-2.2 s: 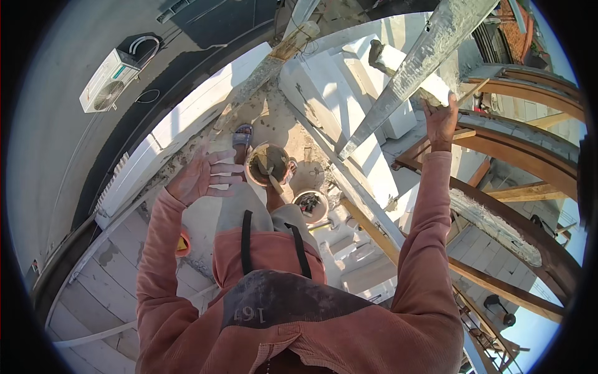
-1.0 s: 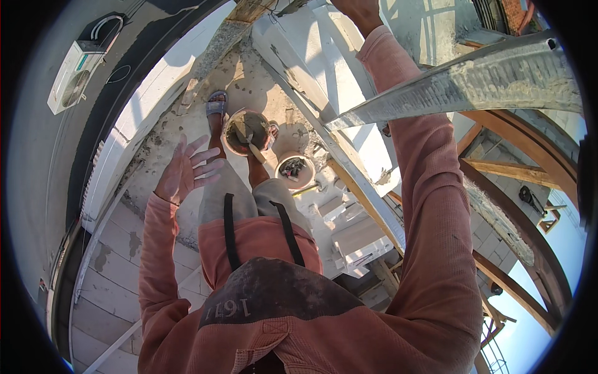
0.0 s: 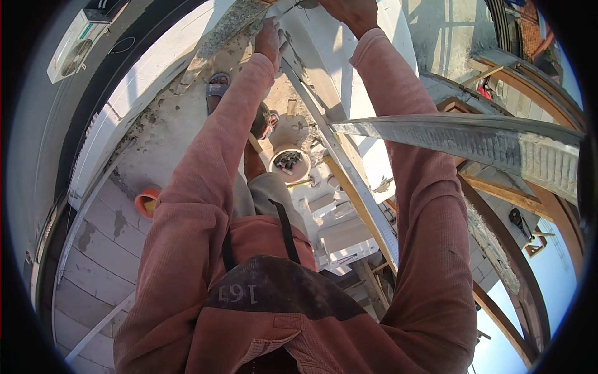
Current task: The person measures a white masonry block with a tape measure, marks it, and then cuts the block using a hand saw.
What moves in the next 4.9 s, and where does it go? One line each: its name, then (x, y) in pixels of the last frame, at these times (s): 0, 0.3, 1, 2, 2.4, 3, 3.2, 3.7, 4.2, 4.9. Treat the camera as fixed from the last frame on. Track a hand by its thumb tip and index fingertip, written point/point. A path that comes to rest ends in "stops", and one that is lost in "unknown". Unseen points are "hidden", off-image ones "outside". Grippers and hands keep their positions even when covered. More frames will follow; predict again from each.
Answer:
white masonry block: (288, 6) (285, 5) (284, 6) (286, 4) (287, 3) (287, 3) outside outside hidden hidden
left hand: (274, 17)/(272, 17) (274, 10)/(273, 11) (268, 12)/(277, 11) (272, 13)/(280, 23) (274, 10)/(277, 12) (279, 4)/(277, 5) (279, 4)/(277, 5) (286, 3)/(279, 6) (213, 139)/(213, 134) (145, 247)/(147, 249)
right hand: outside outside outside outside outside outside outside outside (479, 98)/(466, 87) (274, 202)/(273, 205)

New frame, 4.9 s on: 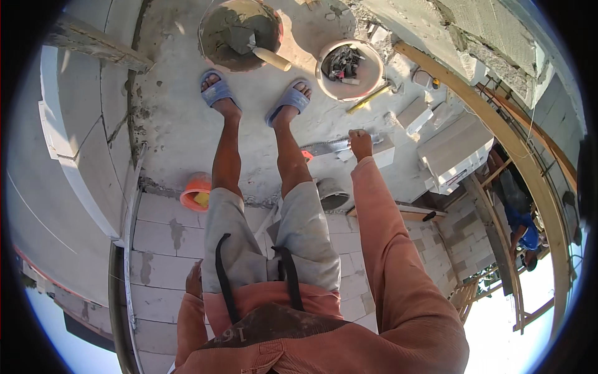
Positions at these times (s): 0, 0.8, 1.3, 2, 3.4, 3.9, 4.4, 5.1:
yellow-handled claw hammer: (372, 96) (396, 126) hidden hidden hidden hidden hidden (305, 139)
left hand: (195, 262)/(202, 259) (211, 250)/(207, 252) (194, 203)/(200, 192) (197, 192)/(203, 178) (226, 183)/(229, 172) (223, 192)/(227, 181) (220, 190)/(222, 179) (213, 241)/(207, 217)
right hand: (349, 131)/(349, 135) (374, 124)/(370, 132) (492, 273)/(458, 256) unknown

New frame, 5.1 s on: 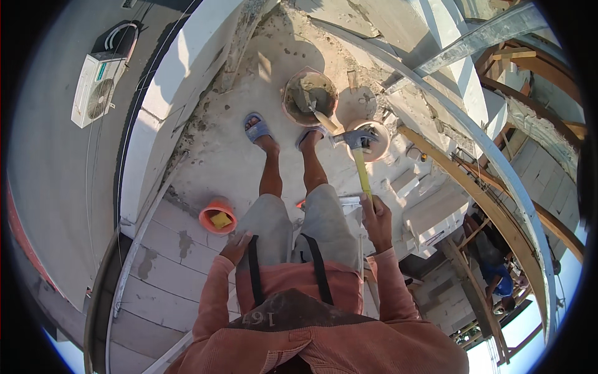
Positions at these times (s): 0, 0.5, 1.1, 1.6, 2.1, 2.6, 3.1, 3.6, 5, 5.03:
yellow-handled claw hammer: (361, 168) (312, 137) (325, 136) stops
wooden-handled mortar trowel: (312, 108) (312, 108) (309, 109) (321, 142) (396, 31) outside outside outside (316, 119) (314, 121)
left hand: (252, 242)/(244, 225) (253, 243)/(234, 236) (234, 236)/(221, 227) (214, 229)/(207, 218) (178, 210)/(175, 202) (182, 211)/(177, 203) (177, 209)/(173, 199) (176, 213)/(173, 200) (262, 233)/(233, 213) (263, 234)/(233, 215)
right hand: (363, 195)/(363, 212) (318, 148)/(323, 149) (319, 122)/(324, 113) (329, 152)/(320, 159) (391, 98)/(403, 83) outside outside outside (311, 135)/(322, 131) (309, 137)/(319, 134)

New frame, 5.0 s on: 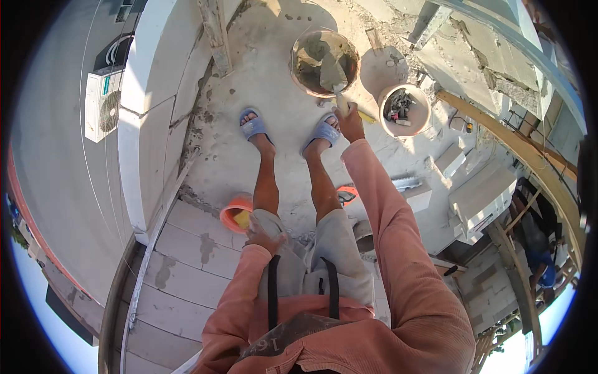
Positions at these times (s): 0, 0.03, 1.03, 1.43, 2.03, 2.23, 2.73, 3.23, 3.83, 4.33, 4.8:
wooden-handled mortar trowel: (337, 88) (336, 90) (340, 93) (351, 56) outside hidden outside outside (353, 83) (333, 82) outside
left hand: (285, 234)/(249, 212) (286, 235)/(250, 214) (292, 232)/(256, 218) (292, 230)/(258, 214) (286, 226)/(255, 210) (285, 225)/(254, 209) (287, 226)/(255, 210) (286, 225)/(255, 210) (287, 227)/(254, 211) (289, 227)/(255, 211) (286, 220)/(253, 204)
right hand: (334, 108)/(348, 103) (332, 111)/(345, 106) (361, 113)/(357, 100) (369, 94)/(376, 72) outside unknown

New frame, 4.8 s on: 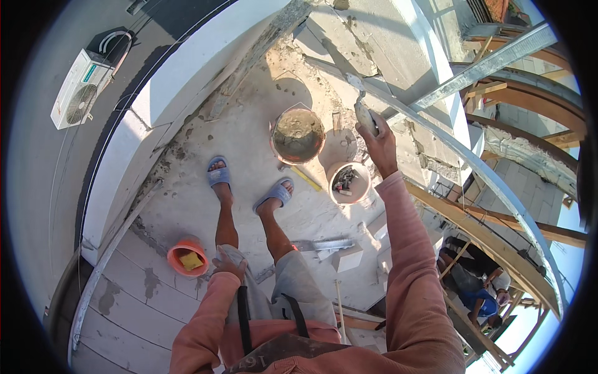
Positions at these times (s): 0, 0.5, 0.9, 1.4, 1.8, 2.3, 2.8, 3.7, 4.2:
wooden-handled mortar trowel: (358, 91) (403, 27) (391, 26) (382, 44) (387, 26) (382, 52) (380, 44) (377, 49) (375, 54)
left hand: (246, 263)/(215, 245) (244, 259)/(216, 242) (244, 259)/(216, 242) (244, 259)/(216, 242) (244, 259)/(216, 241) (244, 258)/(216, 241) (243, 258)/(216, 241) (246, 253)/(218, 237) (189, 211)/(205, 228)
right hand: (360, 127)/(366, 113) (415, 48)/(419, 66) (396, 54)/(410, 51) (387, 67)/(396, 71) (393, 46)/(403, 47) (386, 76)/(401, 64) (374, 75)/(390, 61) (372, 77)/(388, 63) (371, 86)/(387, 71)

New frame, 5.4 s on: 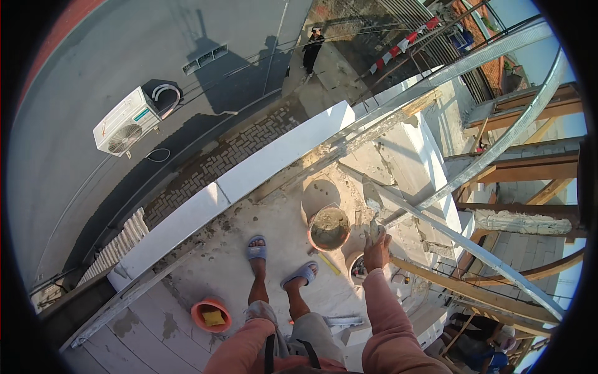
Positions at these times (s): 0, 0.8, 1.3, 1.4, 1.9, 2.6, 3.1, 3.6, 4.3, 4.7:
wooden-handled mortar trowel: (375, 211) (348, 251) (347, 260) (347, 257) (342, 252) (324, 238) (343, 244) (402, 170) (391, 158) (407, 154)
left hand: (280, 325)/(262, 306) (339, 305)/(350, 286) (277, 311)/(265, 291) (262, 321)/(247, 300) (269, 324)/(248, 300) (282, 339)/(259, 318) (273, 324)/(258, 318) (283, 325)/(259, 305) (284, 324)/(260, 301) (286, 323)/(263, 301)
right hand: (367, 237)/(384, 228) (339, 278)/(351, 268) (340, 281)/(352, 274) (342, 278)/(352, 273) (349, 272)/(355, 260) (330, 252)/(332, 246) (340, 261)/(346, 253) (409, 188)/(409, 182) (394, 174)/(400, 165) (408, 176)/(412, 169)

